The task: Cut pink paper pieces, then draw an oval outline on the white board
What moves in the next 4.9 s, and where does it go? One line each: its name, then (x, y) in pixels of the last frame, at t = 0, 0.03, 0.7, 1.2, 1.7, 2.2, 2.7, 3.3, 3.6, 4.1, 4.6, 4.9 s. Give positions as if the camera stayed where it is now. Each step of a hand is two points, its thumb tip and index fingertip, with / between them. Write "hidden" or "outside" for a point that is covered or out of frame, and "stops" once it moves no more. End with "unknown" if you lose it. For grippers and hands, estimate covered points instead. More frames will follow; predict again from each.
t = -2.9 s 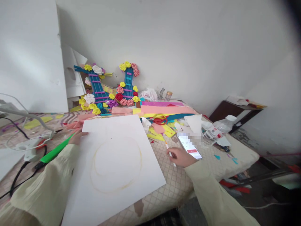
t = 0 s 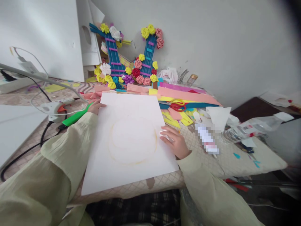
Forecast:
white board: (130, 139) (130, 140) (136, 140) (144, 140) (144, 140) (136, 141) stops
crumpled white tissue: (165, 134) (165, 134) (177, 142) (167, 170) (147, 143) (145, 133) (145, 128) (146, 132) (147, 134) (148, 138) (148, 139) (146, 130)
right hand: (162, 137)/(160, 136) (162, 137)/(161, 136) (179, 137)/(173, 134) (171, 164)/(175, 158) (173, 152)/(170, 146) (164, 155)/(162, 150) stops

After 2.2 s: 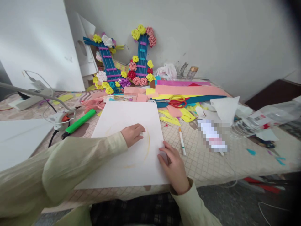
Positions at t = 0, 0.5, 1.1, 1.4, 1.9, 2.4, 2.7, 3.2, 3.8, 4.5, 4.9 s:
crumpled white tissue: (142, 134) (143, 129) (144, 132) (145, 135) (146, 138) (146, 140) (144, 130) (145, 132) (145, 132) (147, 132) (146, 134)
left hand: (142, 136)/(145, 132) (145, 132)/(145, 135) (147, 135)/(145, 139) (147, 136)/(145, 140) (147, 139)/(145, 142) (147, 141)/(145, 144) (145, 134)/(145, 138) (144, 132)/(146, 137) (145, 134)/(146, 138) (147, 135)/(148, 139) (147, 138)/(148, 142)

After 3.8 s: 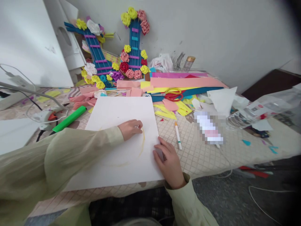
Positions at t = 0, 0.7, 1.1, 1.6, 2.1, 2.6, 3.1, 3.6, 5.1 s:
crumpled white tissue: (139, 128) (141, 128) (141, 130) (140, 136) (140, 135) (140, 142) (139, 140) stops
left hand: (140, 130)/(141, 134) (141, 131)/(143, 135) (142, 134)/(143, 138) (142, 137)/(143, 141) (142, 140)/(143, 143) (142, 146)/(141, 149) (141, 142)/(142, 146) (141, 138)/(142, 142) (142, 143)/(141, 145)

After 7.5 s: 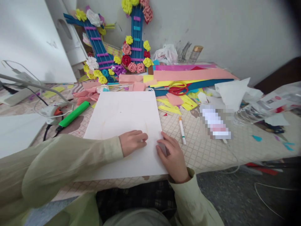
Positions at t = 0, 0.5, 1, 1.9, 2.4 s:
white marker with orange tip: (182, 131) (182, 131) (182, 131) (182, 131) (175, 130)
crumpled white tissue: (143, 141) (142, 138) (141, 147) hidden hidden
left hand: (146, 143)/(143, 145) (146, 144)/(142, 147) (143, 147)/(140, 150) (123, 130)/(127, 132) (81, 147)/(84, 144)
right hand: (160, 147)/(157, 143) (160, 147)/(157, 143) (160, 147)/(157, 143) (171, 141)/(168, 135) (181, 128)/(175, 125)

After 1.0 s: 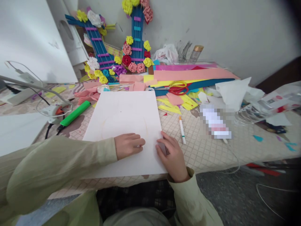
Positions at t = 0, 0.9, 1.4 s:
white marker with orange tip: (182, 130) (182, 130) (174, 129)
left hand: (142, 147)/(140, 149) (122, 129)/(127, 131) (81, 146)/(84, 143)
right hand: (159, 146)/(157, 142) (170, 140)/(168, 134) (180, 127)/(175, 124)

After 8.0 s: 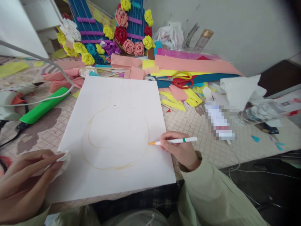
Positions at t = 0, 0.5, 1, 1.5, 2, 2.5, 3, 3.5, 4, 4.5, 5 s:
white board: (118, 134) (118, 134) (118, 134) (126, 133) (128, 129) stops
white marker with orange tip: (173, 141) (175, 143) (190, 147) (203, 141) (192, 148) (193, 148) (193, 147) (194, 148) stops
crumpled white tissue: hidden hidden (52, 166) (62, 179) (153, 132) (155, 135) (154, 139) (153, 143) (151, 147) hidden hidden
right hand: (160, 141)/(161, 144) (161, 143)/(162, 146) (177, 140)/(174, 137) (188, 131)/(185, 129) (186, 139)/(180, 137) (186, 138)/(181, 138) (185, 138)/(180, 138) (185, 138)/(181, 138) stops

